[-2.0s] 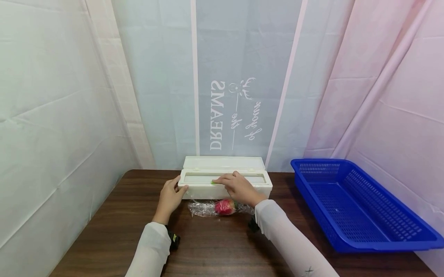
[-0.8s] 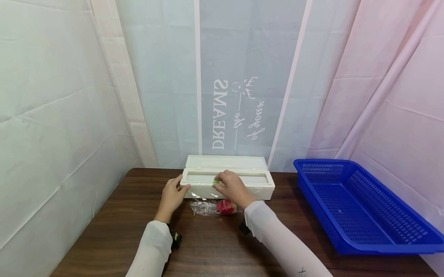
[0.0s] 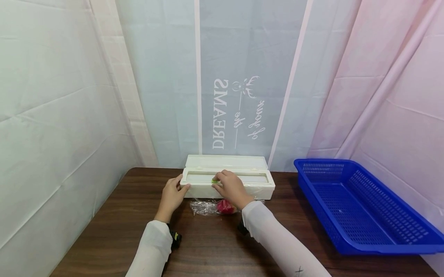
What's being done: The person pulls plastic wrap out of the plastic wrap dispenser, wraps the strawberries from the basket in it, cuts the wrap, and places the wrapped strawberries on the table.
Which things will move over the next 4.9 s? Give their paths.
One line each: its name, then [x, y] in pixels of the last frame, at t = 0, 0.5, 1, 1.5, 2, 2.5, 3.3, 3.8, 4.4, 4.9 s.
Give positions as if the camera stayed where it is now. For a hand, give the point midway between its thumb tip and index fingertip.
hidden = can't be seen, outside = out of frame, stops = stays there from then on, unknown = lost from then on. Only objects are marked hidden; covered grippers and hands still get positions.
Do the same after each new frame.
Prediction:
green sliding cutter of the wrap dispenser: [214, 182] [212, 182] [211, 182] [208, 182] [206, 182] [203, 181] stops
right hand: [215, 185] [214, 185] [213, 185] [212, 185] [210, 184] [210, 184] [208, 184] [203, 183] stops

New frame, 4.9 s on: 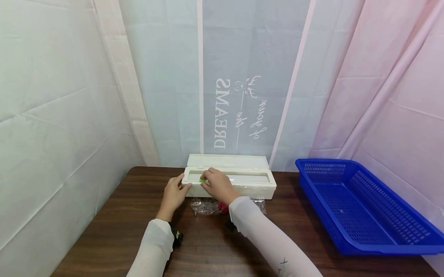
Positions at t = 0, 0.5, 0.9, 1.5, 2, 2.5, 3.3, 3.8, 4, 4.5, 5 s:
green sliding cutter of the wrap dispenser: [202, 181] [200, 181] [198, 181] [195, 181] [193, 180] [194, 180] [193, 180] [192, 180] [192, 180] [190, 179] [186, 180]
right hand: [203, 183] [202, 183] [201, 183] [200, 183] [199, 183] [198, 181] [195, 184] [194, 184] stops

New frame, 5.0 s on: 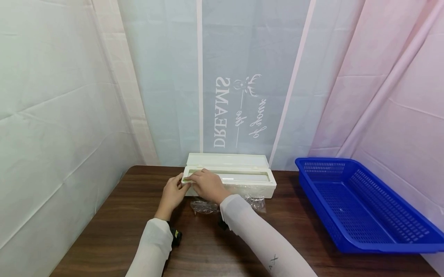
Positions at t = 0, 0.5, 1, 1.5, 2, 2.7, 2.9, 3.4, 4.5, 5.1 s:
red strawberry in clear plastic wrap: [225, 206] [225, 206] [225, 206] [225, 206] [225, 206] [228, 204] [229, 204] [227, 208] [231, 220] [231, 221]
left hand: [188, 179] [188, 179] [189, 174] [200, 174] [213, 188] [223, 202] [225, 204] [224, 212] [228, 223] [231, 225]
right hand: [191, 182] [193, 179] [202, 177] [217, 178] [228, 190] [234, 205] [233, 206] [233, 210] [236, 222] [237, 224]

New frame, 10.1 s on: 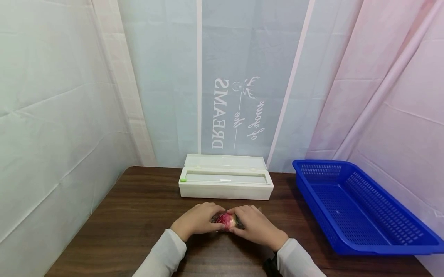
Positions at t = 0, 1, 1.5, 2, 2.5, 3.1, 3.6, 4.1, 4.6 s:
red strawberry in clear plastic wrap: [227, 221] [227, 207] [226, 197] [228, 197] [227, 194] [225, 189] [228, 190] stops
left hand: [228, 222] [234, 209] [231, 199] [233, 199] [235, 197] [231, 192] [236, 193] stops
right hand: [232, 222] [235, 210] [239, 198] [241, 194] [243, 192] [246, 189] [243, 193] [239, 200] [234, 200]

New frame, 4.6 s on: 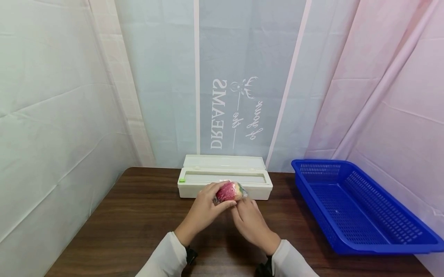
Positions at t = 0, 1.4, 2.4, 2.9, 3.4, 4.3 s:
right hand: [232, 200] [245, 186] [240, 190] [239, 192] [236, 193] [240, 191]

